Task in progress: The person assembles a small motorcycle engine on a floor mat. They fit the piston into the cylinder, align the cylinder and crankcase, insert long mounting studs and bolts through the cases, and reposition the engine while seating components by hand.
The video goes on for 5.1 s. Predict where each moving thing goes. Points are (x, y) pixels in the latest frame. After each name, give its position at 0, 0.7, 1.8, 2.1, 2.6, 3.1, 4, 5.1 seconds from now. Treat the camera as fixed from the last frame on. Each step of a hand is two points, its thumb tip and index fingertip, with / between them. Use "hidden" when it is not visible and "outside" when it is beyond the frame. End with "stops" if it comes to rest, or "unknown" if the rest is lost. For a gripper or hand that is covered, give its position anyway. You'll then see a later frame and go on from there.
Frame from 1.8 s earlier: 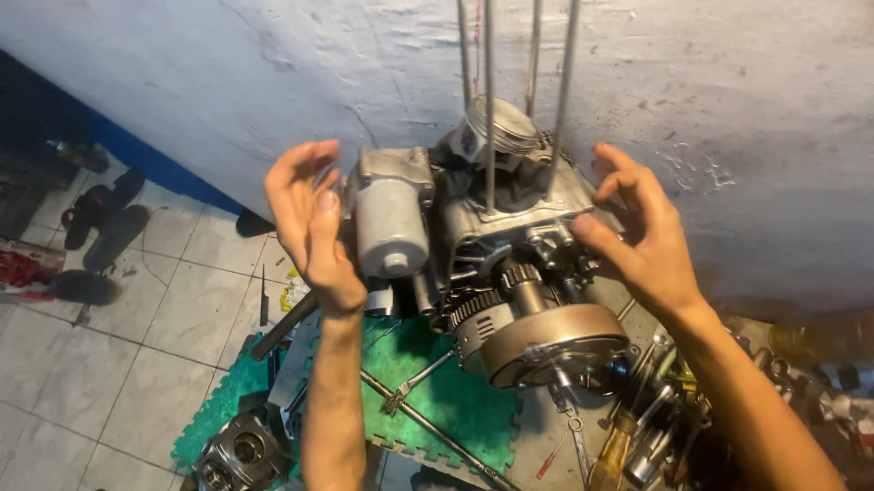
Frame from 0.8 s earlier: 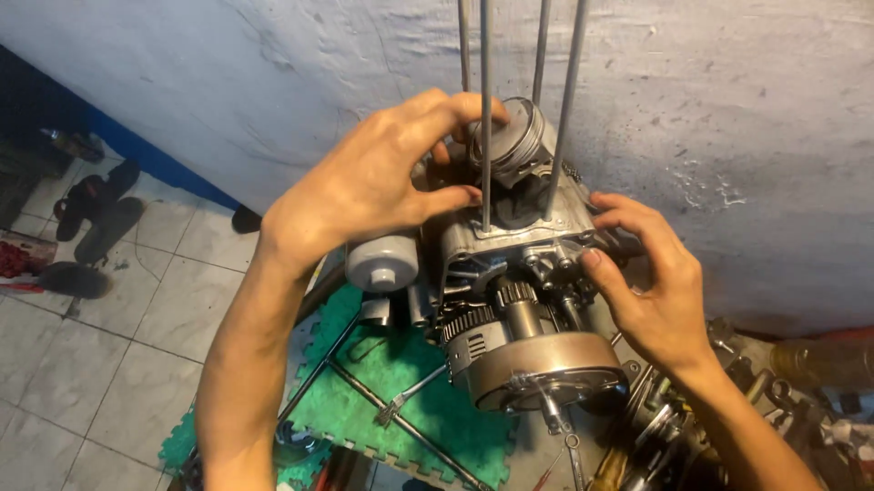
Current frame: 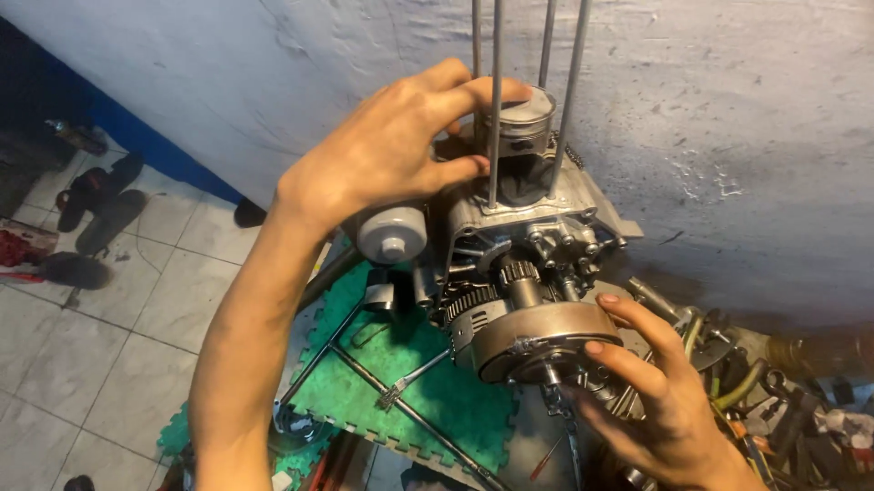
small motorcycle engine with long studs: (503, 252) (500, 251) (483, 241) (488, 241) (480, 239) (482, 233) (490, 238) (483, 235)
small wire circlip: hidden hidden hidden hidden (532, 151) (524, 154) (508, 136) (514, 149)
left hand: (482, 168)/(525, 90) (477, 159)/(484, 112) (447, 148)/(480, 73) (453, 146)/(476, 69) (460, 154)/(486, 65) (478, 153)/(471, 67) (489, 140)/(466, 90) (461, 134)/(474, 75)
right hand: (568, 397)/(596, 344) (637, 405)/(638, 376) (621, 379)/(592, 325) (673, 298)/(674, 271) (550, 152)/(553, 137) (534, 150)/(543, 138) (521, 146)/(547, 144) (526, 155)/(532, 138)

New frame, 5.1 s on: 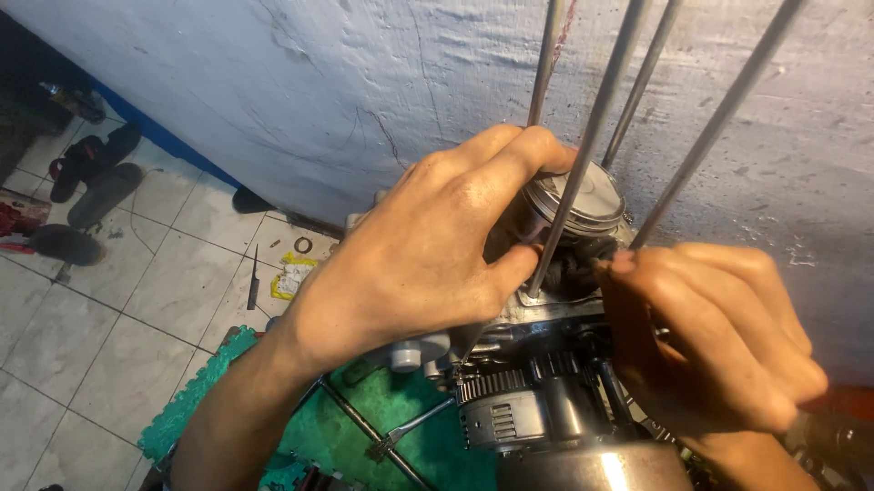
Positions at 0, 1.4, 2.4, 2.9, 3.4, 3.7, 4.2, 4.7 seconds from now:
small motorcycle engine with long studs: (533, 341) (549, 353) (568, 368) (602, 333) (613, 329) (598, 320) (621, 349) (621, 343)
small wire circlip: (601, 262) (643, 304) hidden hidden hidden hidden hidden hidden
left hand: (531, 237)/(564, 162) (532, 263)/(565, 183) (549, 251)/(578, 184) (579, 252)/(631, 178) (584, 258)/(632, 182) (576, 252)/(616, 169) (600, 262)/(648, 189) (585, 266)/(648, 195)
right hand: (615, 269)/(635, 259) (656, 303)/(678, 284) (602, 489)/(622, 454) outside outside outside outside outside

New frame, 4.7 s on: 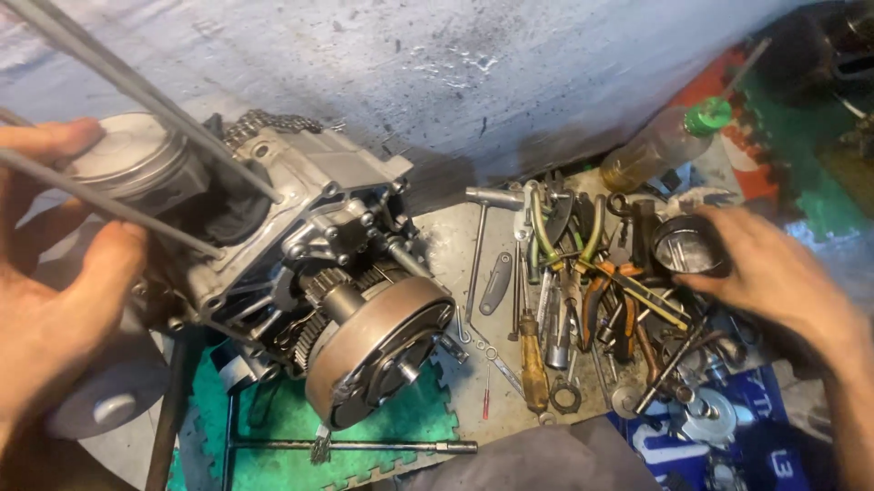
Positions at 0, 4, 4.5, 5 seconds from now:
small motorcycle engine with long studs: (259, 256) hidden (167, 305) (179, 283)
round black parts cup: (690, 248) outside stops
small metal-handled brush: (321, 443) (321, 443) (321, 443) (290, 416)
left hand: (133, 230)/(73, 138) (261, 444)/(241, 447) (253, 385)/(265, 354) (287, 450)/(257, 432)

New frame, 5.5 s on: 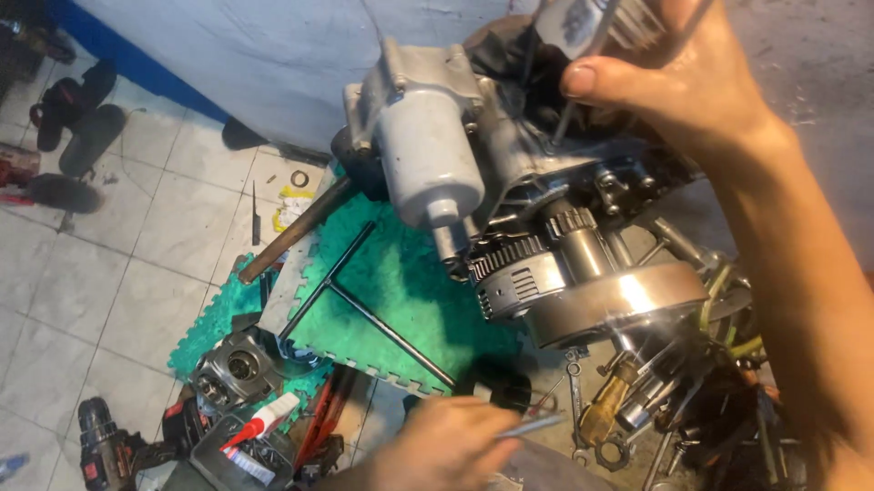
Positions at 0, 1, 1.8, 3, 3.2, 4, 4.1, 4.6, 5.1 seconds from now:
small motorcycle engine with long studs: (535, 188) (517, 188) (530, 183) (533, 184) (535, 190) (494, 230) (487, 230) (487, 242) (571, 262)
round black parts cup: (494, 385) (494, 385) (570, 395) hidden hidden hidden hidden hidden outside
small metal-handled brush: (519, 428) (643, 392) hidden hidden hidden hidden hidden hidden hidden
left hand: (511, 447)/(510, 429) (604, 439)/(610, 403) (556, 440)/(582, 380) outside/(691, 479) (430, 376)/(453, 356) (465, 276)/(446, 243) (454, 279)/(443, 249) (440, 290)/(443, 266) (454, 224)/(461, 197)
right hand: (573, 87)/(587, 9) (557, 88)/(566, 32) (568, 74)/(572, 15) (577, 75)/outside (593, 83)/outside (567, 236)/(554, 67) (579, 260)/(562, 98) (586, 275)/(597, 152) (639, 328)/(689, 249)

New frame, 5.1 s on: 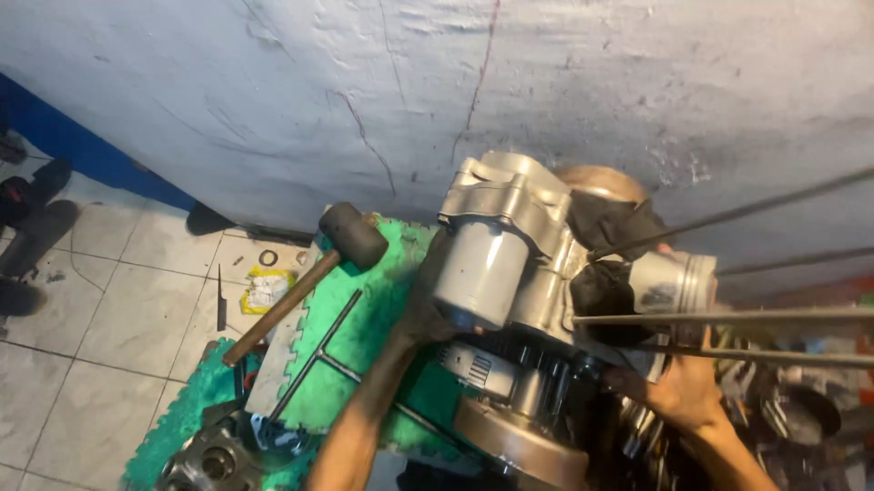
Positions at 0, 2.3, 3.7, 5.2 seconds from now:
left hand: (433, 276)/(437, 247) (414, 220)/(438, 216) (439, 226)/(448, 209) (413, 268)/(417, 220)

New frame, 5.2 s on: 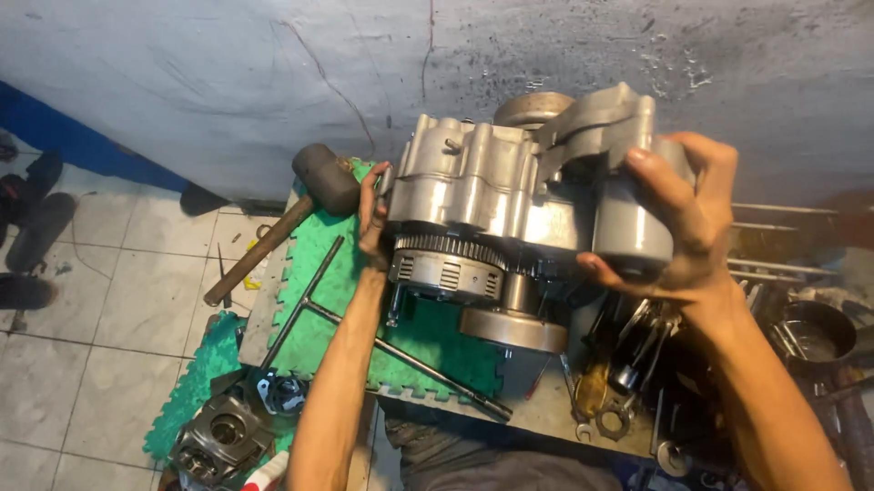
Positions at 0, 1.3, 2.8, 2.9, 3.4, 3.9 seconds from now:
left hand: (381, 205)/(386, 159) (363, 195)/(378, 171) (377, 176)/(399, 145) (378, 169)/(407, 145) (370, 179)/(384, 159) (362, 180)/(387, 180)
right hand: (578, 247)/(640, 159) (596, 219)/(638, 126) (592, 253)/(669, 159) (595, 259)/(673, 166) (580, 252)/(665, 150) (610, 252)/(670, 154)

